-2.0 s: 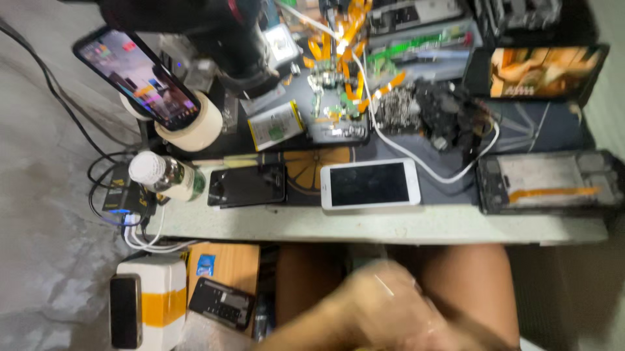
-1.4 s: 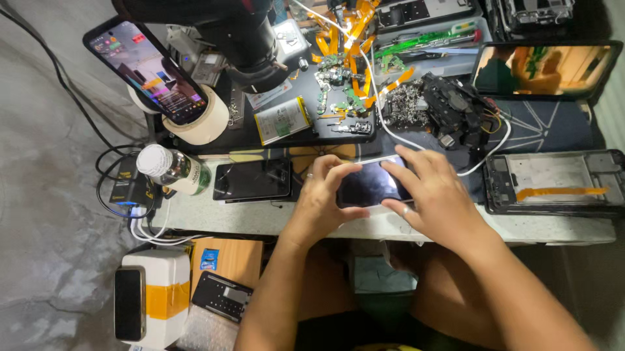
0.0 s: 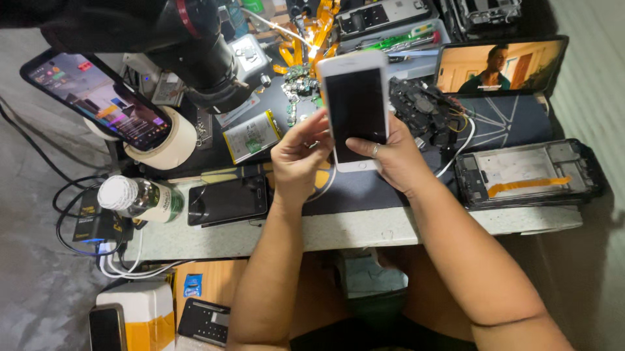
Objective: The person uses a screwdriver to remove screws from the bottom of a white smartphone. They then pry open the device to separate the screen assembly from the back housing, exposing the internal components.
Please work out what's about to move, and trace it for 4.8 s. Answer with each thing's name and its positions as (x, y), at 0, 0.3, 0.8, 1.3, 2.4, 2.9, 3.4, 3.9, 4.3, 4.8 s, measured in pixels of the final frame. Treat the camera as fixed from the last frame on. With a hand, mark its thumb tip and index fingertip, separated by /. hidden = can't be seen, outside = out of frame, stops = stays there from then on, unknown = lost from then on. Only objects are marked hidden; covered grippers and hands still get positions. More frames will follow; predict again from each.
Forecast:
white smartphone: (355, 112) (444, 74) (494, 115) (495, 107) (488, 108) (420, 107) (443, 99) (515, 113) (524, 121) (517, 120)
silver screwdriver with red cap: hidden hidden hidden hidden hidden hidden (335, 130) (360, 172) (364, 175) (364, 175)
light blue tweezers: (412, 54) (412, 54) (412, 54) hidden (406, 37) (411, 42) (417, 49) (417, 49) (417, 49) hidden
left hand: (328, 143)/(319, 113) (316, 133)/(312, 122) (381, 47)/(382, 41) (392, 49)/(398, 42) (381, 18)/(386, 15) (375, 29)/(376, 32) (308, 153)/(306, 139) (337, 180)/(336, 176) (354, 136)/(346, 137) (395, 70)/(399, 72)
right hand: (354, 140)/(356, 114) (423, 108)/(418, 71) (506, 129)/(463, 92) (504, 124)/(467, 86) (490, 124)/(454, 88) (428, 123)/(392, 100) (456, 112)/(410, 91) (516, 135)/(477, 88) (530, 139)/(492, 94) (522, 141)/(481, 98)

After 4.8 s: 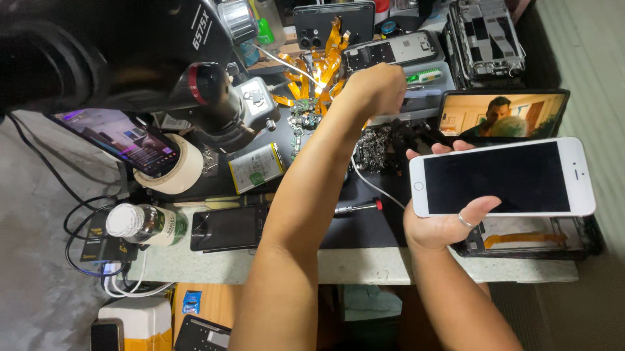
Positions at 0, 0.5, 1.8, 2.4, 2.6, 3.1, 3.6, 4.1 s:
white smartphone: (501, 178) (499, 176) (469, 169) (427, 154) (403, 159) (389, 160) (375, 163) (374, 163)
metal pry knife with ribbed handle: hidden hidden hidden hidden hidden (307, 236) (282, 264) (293, 267)
left hand: (389, 101)/(392, 103) (385, 88)/(385, 88) (417, 74)/(425, 75) (432, 54)/(425, 46) (398, 26)/(401, 26) (307, 224)/(288, 212) (319, 242)/(313, 237) (316, 224)/(306, 225)
right hand: (503, 205)/(468, 150) (499, 201)/(466, 147) (471, 196)/(432, 145) (459, 173)/(400, 143) (448, 174)/(382, 145) (434, 164)/(362, 151) (419, 153)/(351, 149) (419, 153)/(354, 146)

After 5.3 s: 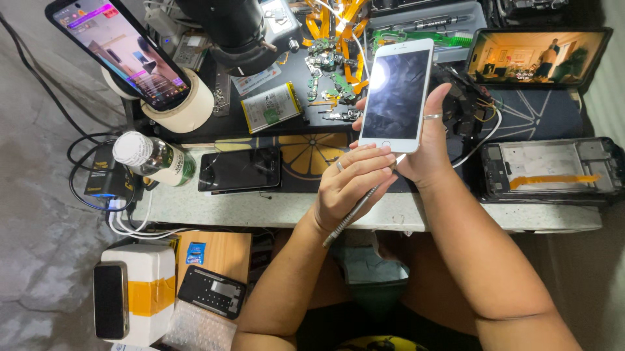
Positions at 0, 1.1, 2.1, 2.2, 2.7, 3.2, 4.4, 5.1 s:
white smartphone: (396, 96) (395, 98) (411, 92) (412, 92) (417, 94) (418, 91) (418, 165) (413, 168)
metal pry knife with ribbed handle: (359, 204) (355, 205) (348, 203) (347, 202) (358, 219) (352, 204) (346, 203) (297, 180)
left hand: (394, 175)/(387, 170) (394, 178)/(384, 172) (387, 174)/(377, 171) (385, 174)/(377, 171) (389, 173)/(381, 177) (380, 166)/(368, 165) (377, 165)/(372, 151) (335, 171)/(333, 160)
right hand: (454, 84)/(376, 88) (449, 89)/(373, 91) (444, 99)/(379, 99) (442, 101)/(380, 99) (438, 101)/(385, 102) (445, 92)/(384, 95) (382, 174)/(392, 150) (377, 173)/(391, 159)

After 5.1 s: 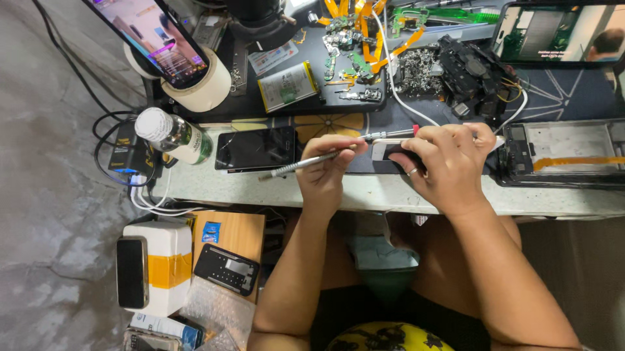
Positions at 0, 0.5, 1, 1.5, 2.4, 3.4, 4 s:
metal pry knife with ribbed handle: (311, 161) (317, 167) (351, 210) (324, 163) (355, 212) (328, 148) (297, 168)
left hand: (349, 152)/(347, 141) (359, 159)/(350, 151) (381, 168)/(378, 167) (371, 157)/(365, 150) (385, 170)/(376, 166) (373, 144)/(366, 134) (353, 144)/(345, 134)
right hand: (392, 156)/(407, 141) (392, 157)/(408, 144) (392, 159)/(407, 146) (392, 159)/(406, 149) (392, 159)/(406, 150) (386, 180)/(397, 131) (370, 166)/(445, 111)

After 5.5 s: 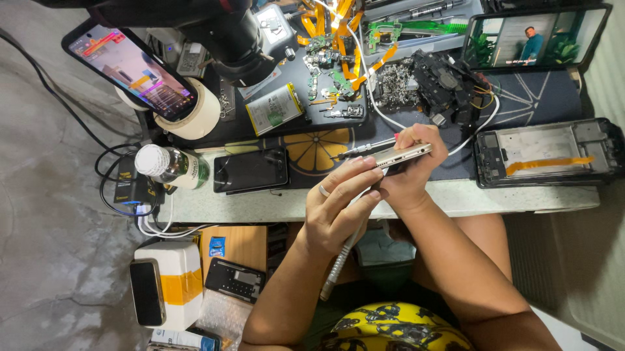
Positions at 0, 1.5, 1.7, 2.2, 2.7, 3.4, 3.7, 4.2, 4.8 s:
metal pry knife with ribbed handle: (346, 249) (337, 227) (338, 226) (328, 222) (314, 189) (328, 216) (362, 246) (341, 236) (307, 171)
left hand: (388, 191)/(375, 192) (371, 173)/(356, 181) (374, 176)/(358, 181) (373, 180)/(360, 177) (370, 174)/(355, 169) (373, 176)/(361, 175) (377, 180)/(367, 188) (373, 176)/(367, 176) (371, 173)/(356, 165)
right hand: (371, 157)/(419, 132) (358, 160)/(418, 120) (361, 155)/(419, 120) (366, 153)/(420, 123) (356, 166)/(419, 126) (364, 158)/(418, 124) (366, 154)/(419, 126) (366, 152)/(418, 126) (357, 160)/(423, 124)

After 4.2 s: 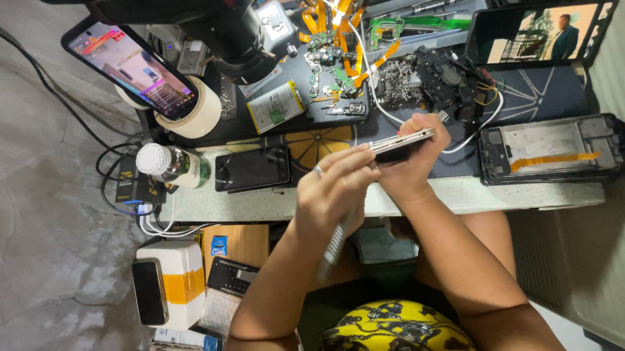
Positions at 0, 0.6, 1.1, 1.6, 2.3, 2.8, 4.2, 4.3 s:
white smartphone: (400, 145) (400, 151) (399, 150) (400, 148) (395, 144) (393, 138) stops
metal pry knife with ribbed handle: (340, 232) (305, 167) (310, 183) (311, 169) (309, 169) (303, 181) (298, 147) (298, 145)
left hand: (372, 172)/(366, 172) (370, 169)/(355, 160) (370, 172)/(356, 165) (373, 167)/(358, 160) (369, 161)/(355, 154) (363, 164)/(350, 159) (360, 147)/(346, 143) (360, 146)/(346, 143)
right hand: (365, 147)/(418, 120) (356, 155)/(423, 118) (354, 162)/(410, 141) (362, 160)/(396, 151) (363, 160)/(387, 146) (359, 158)/(388, 139) (369, 150)/(396, 130) (369, 151)/(396, 131)

